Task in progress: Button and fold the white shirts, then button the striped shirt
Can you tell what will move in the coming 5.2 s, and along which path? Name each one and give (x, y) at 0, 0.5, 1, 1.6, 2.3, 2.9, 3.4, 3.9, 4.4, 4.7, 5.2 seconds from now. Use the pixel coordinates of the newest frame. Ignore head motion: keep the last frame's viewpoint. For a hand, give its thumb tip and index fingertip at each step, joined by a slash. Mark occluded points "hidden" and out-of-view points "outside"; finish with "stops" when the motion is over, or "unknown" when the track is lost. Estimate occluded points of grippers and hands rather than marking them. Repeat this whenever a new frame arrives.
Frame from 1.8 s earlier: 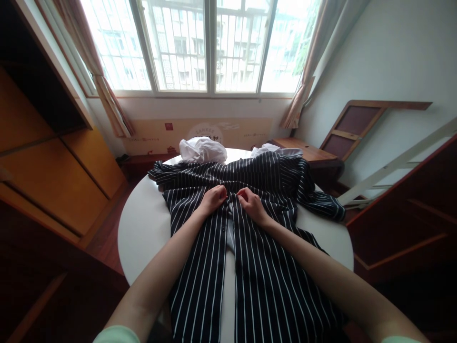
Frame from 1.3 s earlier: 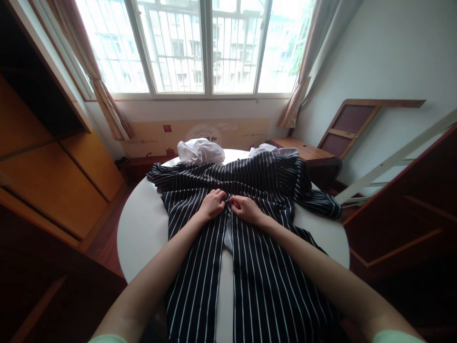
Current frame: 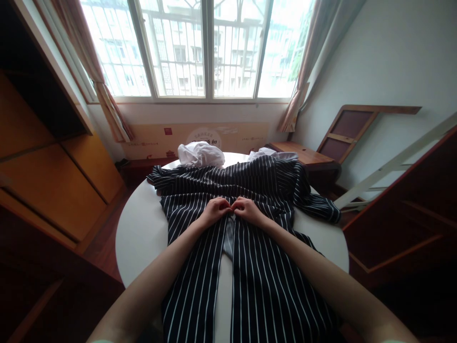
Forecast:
right hand: (235, 211)/(231, 212) (236, 209)/(237, 204) stops

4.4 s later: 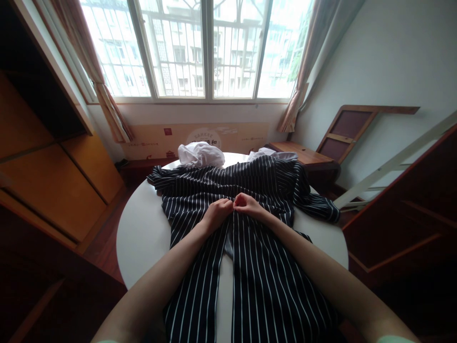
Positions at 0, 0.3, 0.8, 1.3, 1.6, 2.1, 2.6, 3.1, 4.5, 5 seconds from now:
black shirt with white stripes: (243, 231) (243, 231) (243, 231) (244, 231) (244, 231) (244, 231) (244, 231) (244, 231) (257, 199) (255, 199)
left hand: (232, 208)/(231, 212) (232, 210)/(234, 210) (231, 208)/(229, 211) (232, 208)/(232, 211) (231, 209)/(232, 210) (230, 209)/(233, 209) (229, 211)/(233, 210) (227, 209)/(232, 209) (224, 207)/(227, 207) (228, 217)/(229, 215)
right hand: (233, 209)/(236, 204) (233, 209)/(236, 204) (233, 209)/(236, 204) (234, 206)/(235, 204) (234, 208)/(233, 205) (235, 208)/(232, 204) (233, 208)/(232, 205) (233, 208)/(230, 206) (239, 206)/(237, 204) (233, 214)/(233, 218)

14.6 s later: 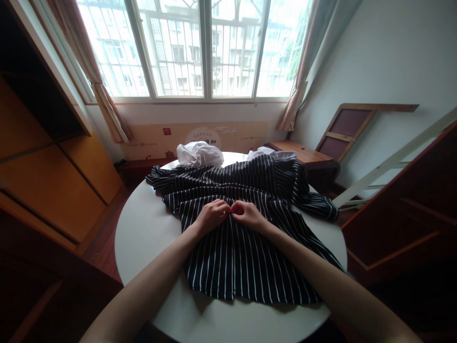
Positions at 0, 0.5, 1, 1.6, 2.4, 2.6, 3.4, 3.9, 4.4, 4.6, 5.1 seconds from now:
black shirt with white stripes: (254, 198) (253, 198) (252, 198) (251, 201) (248, 194) (248, 193) stops
left hand: (227, 212)/(229, 213) (226, 212)/(227, 214) (224, 214)/(225, 216) (230, 238)/(230, 238) (229, 227)/(225, 220) (228, 220)/(225, 214) (224, 213)/(223, 211) (226, 212)/(226, 210) (228, 209)/(227, 208) (229, 210)/(229, 209) (228, 208)/(227, 205)
right hand: (234, 215)/(231, 213) (233, 216)/(232, 215) (230, 222)/(230, 224) (229, 237)/(234, 241) (230, 216)/(232, 220) (230, 211)/(229, 214) (228, 218)/(232, 218) (239, 211)/(234, 206) (230, 210)/(232, 210) stops

